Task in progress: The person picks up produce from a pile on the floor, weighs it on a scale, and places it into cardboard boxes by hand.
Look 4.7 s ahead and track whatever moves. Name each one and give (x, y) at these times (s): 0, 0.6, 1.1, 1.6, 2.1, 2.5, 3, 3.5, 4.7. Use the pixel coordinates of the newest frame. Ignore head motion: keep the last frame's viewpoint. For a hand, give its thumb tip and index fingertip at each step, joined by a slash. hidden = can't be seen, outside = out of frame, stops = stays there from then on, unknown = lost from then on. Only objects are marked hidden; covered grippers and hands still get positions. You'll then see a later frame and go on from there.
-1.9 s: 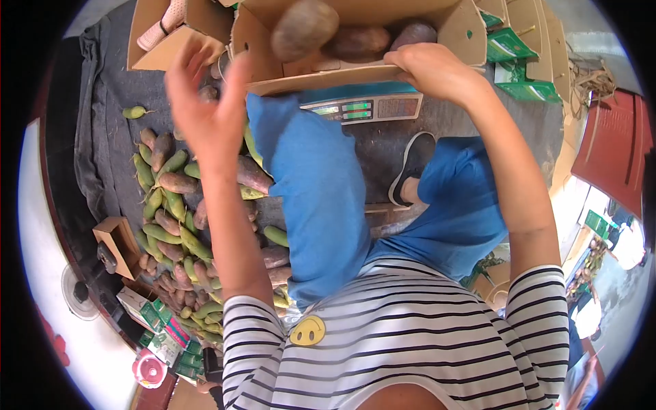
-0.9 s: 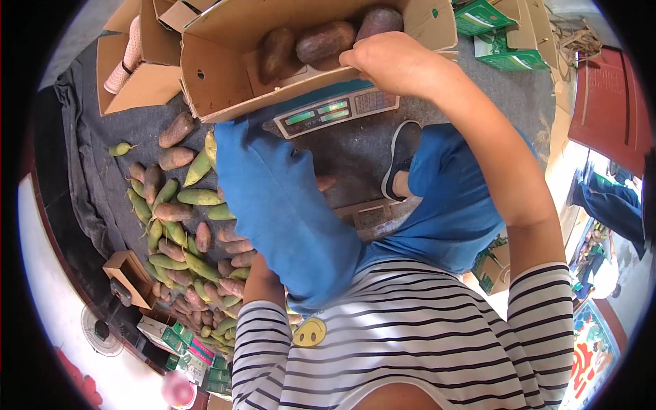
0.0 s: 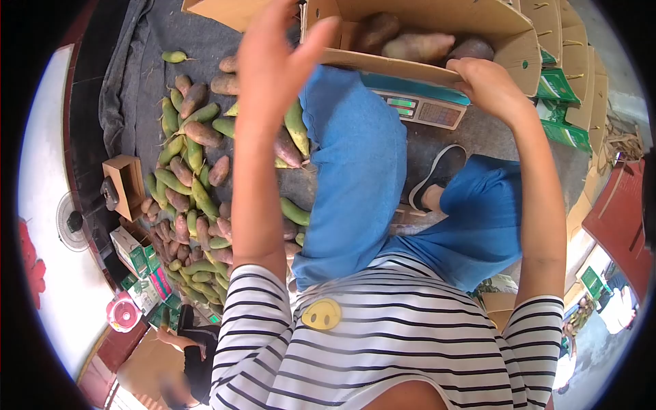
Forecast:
green and white cardboard box: (420, 41) (407, 37) (408, 33) (425, 31) (416, 46) (411, 48) (418, 34) (428, 32) (436, 45)
large purple radish: (287, 148) (280, 144) (284, 148) (227, 111) (390, 48) stops
tapered brown radish: hidden (233, 236) (233, 236) (233, 236) (233, 236) (237, 240) (237, 237) (220, 184) (436, 21)
left hand: (329, 24)/outside (272, 137)/(256, 140) (283, 127)/(258, 141) (202, 120)/(193, 111) (304, 97)/(277, 71) (231, 223)/(215, 227) (243, 232)/(227, 243) (227, 188)/(212, 181) (292, 169)/(283, 154)
right hand: (464, 86)/(456, 73) (454, 85)/(449, 74) (458, 82)/(449, 69) (462, 84)/(458, 79) (461, 87)/(454, 76) (458, 91)/(451, 75) (462, 88)/(456, 76) (465, 89)/(457, 80) (455, 61)/(468, 55)

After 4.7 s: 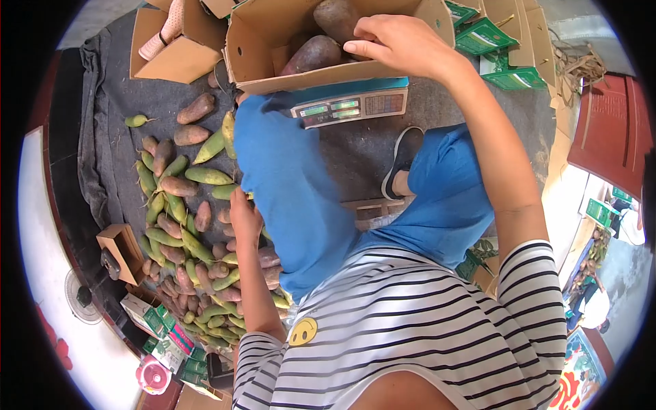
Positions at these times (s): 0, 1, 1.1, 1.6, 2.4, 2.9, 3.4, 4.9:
green and white cardboard box: (333, 43) (342, 26) (336, 28) (344, 30) (481, 82) (510, 231) (517, 242) (485, 252)
green and white cardboard box with flaps: hidden hidden hidden hidden (551, 280) (551, 280) (551, 280) (546, 124)
left hand: (257, 194)/(246, 184) (355, 55)/(370, 97) (337, 47)/(362, 89) (346, 59)/(363, 80) (454, 83)/(444, 100) (567, 196)/(557, 183) (413, 47)/(405, 48) (394, 129)/(382, 110)
right hand: (353, 50)/(368, 39) (384, 36)/(382, 28) outside outside (520, 109)/(524, 112) (517, 259)/(512, 265) (551, 225)/(556, 219) (543, 188)/(546, 182)

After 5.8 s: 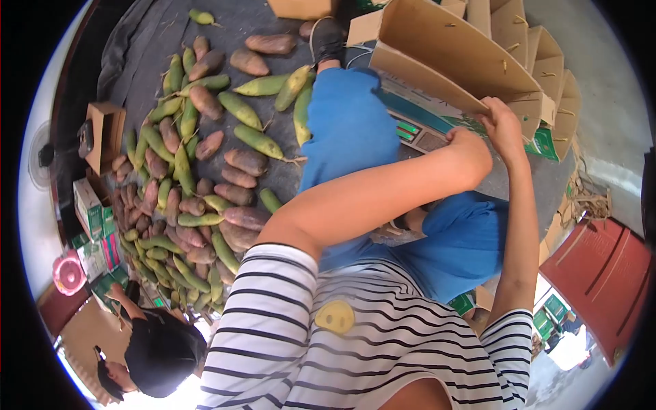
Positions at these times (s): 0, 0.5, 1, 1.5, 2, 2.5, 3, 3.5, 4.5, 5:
green and white cardboard box with flaps: (451, 72) (437, 75) (434, 73) (450, 73) (478, 75) (479, 90) (458, 99) (453, 97) (435, 81) (438, 82)
long purple radish: (247, 217) (247, 217) (246, 217) (242, 226) (249, 223) (303, 114) hidden hidden hidden hidden
thick brown radish: (239, 237) (239, 237) (239, 237) (239, 237) (239, 237) (239, 237) (239, 237) (239, 237) (268, 184) (270, 68)
left hand: (465, 181)/(467, 164) (306, 109)/(298, 95) (255, 224)/(261, 209) (261, 236)/(259, 209) (269, 229)/(251, 210) (296, 122)/(275, 92) (439, 71)/(442, 32) (249, 215)/(234, 209) (283, 200)/(261, 200) (311, 78)/(265, 49)
right hand: (481, 118)/(482, 102) (472, 107)/(476, 95) (465, 106)/(469, 95) (470, 108)/(475, 101) (475, 107)/(474, 104) (473, 108)/(470, 101) (469, 111)/(468, 99) (458, 107)/(455, 91) stops

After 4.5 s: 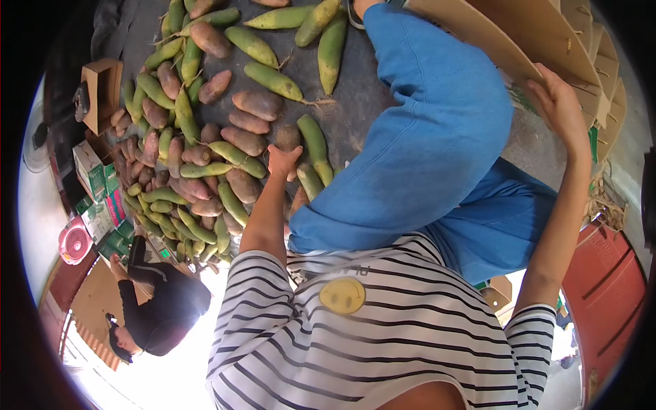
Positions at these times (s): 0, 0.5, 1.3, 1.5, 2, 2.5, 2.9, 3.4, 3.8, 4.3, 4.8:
green and white cardboard box with flaps: (518, 46) (516, 47) (516, 44) (516, 39) (503, 27) (509, 26) (501, 26) (509, 28) (516, 25) (510, 24) (518, 28)
thick brown radish: (287, 141) outside hidden hidden hidden hidden hidden hidden hidden hidden hidden
reddish-brown radish: (243, 140) (243, 140) (243, 140) (243, 140) (243, 140) (243, 138) (245, 139) (320, 16) (519, 34) stops
large grey-brown radish: (243, 184) (243, 184) (243, 184) (243, 184) (243, 184) (243, 184) (243, 184) (243, 184) (243, 184) (242, 181) (252, 170)
left hand: (301, 149)/(274, 148) outside (315, 88)/(301, 80) (299, 126)/(287, 122) (240, 152)/(227, 161) (253, 132)/(256, 145) (249, 134)/(252, 145) (326, 66)/(292, 44) (470, 16)/outside (248, 186)/(238, 199) (247, 171)/(245, 185)

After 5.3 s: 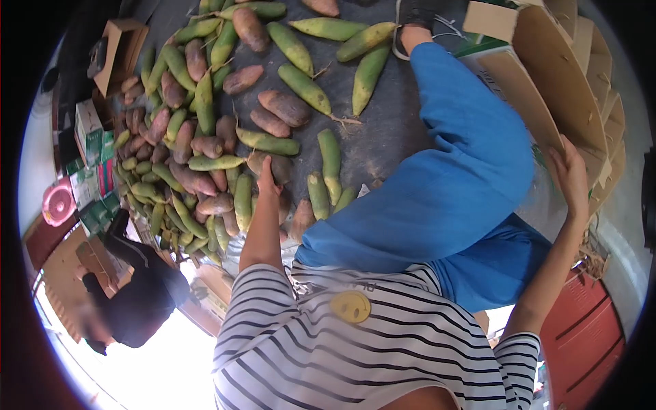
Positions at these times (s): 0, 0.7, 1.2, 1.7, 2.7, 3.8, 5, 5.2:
green and white cardboard box with flaps: (543, 92) (567, 118) (549, 118) (544, 119) (556, 120) (543, 110) (570, 124) (573, 123)
large grey-brown radish: (271, 166) (518, 28) (550, 121) stops
short green radish: hidden hidden (407, 190) (325, 161) (527, 85) stops
long green radish: hidden hidden hidden hidden hidden hidden outside (544, 60)
left hand: (269, 157)/(272, 168) (598, 132)/(598, 40) (483, 30)/(487, 2) (335, 150)/(315, 145) (583, 138)/(611, 110) (356, 110)/(347, 100) (587, 92)/(601, 50) (576, 106)/(596, 85)
right hand: (554, 151)/(557, 134) (553, 155)/(556, 142) (554, 154)/(556, 143) (552, 152)/(554, 137) (552, 155)/(553, 137) (554, 151)/(556, 139) (558, 158)/(557, 151) (556, 156)/(553, 149)

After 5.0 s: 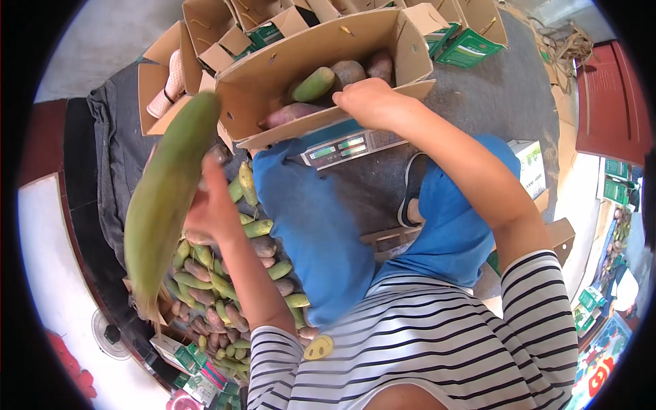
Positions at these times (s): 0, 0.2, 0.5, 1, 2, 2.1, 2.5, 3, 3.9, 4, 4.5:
green and white cardboard box with flaps: (323, 80) (324, 74) (330, 72) (331, 87) (345, 73) (338, 69) (334, 70) (330, 77) (318, 97) (319, 99) (314, 101)
long green radish: (169, 200) (267, 87) (299, 87) stops
green and white cardboard box: (528, 174) (528, 174) (528, 174) (528, 174) (527, 182) (530, 171) (546, 58) (504, 51) (489, 70) stops
left hand: (208, 154)/(169, 153) (256, 119)/(231, 95) (320, 58)/(298, 31) (316, 84)/(303, 70) (342, 115)/(339, 103) (342, 114)/(340, 103) (333, 115)/(339, 107) (331, 113)/(337, 102) (324, 120)/(321, 100) (317, 124)/(313, 104) (311, 125)/(307, 110)
right hand: (354, 107)/(350, 104) (353, 108)/(349, 106) (353, 112)/(351, 109) (349, 87)/(361, 80) (512, 214)/(513, 207) (526, 193)/(527, 186) (544, 73)/(549, 73) (508, 47)/(511, 42) (428, 122)/(418, 104) (437, 126)/(429, 107) (347, 157)/(356, 150)

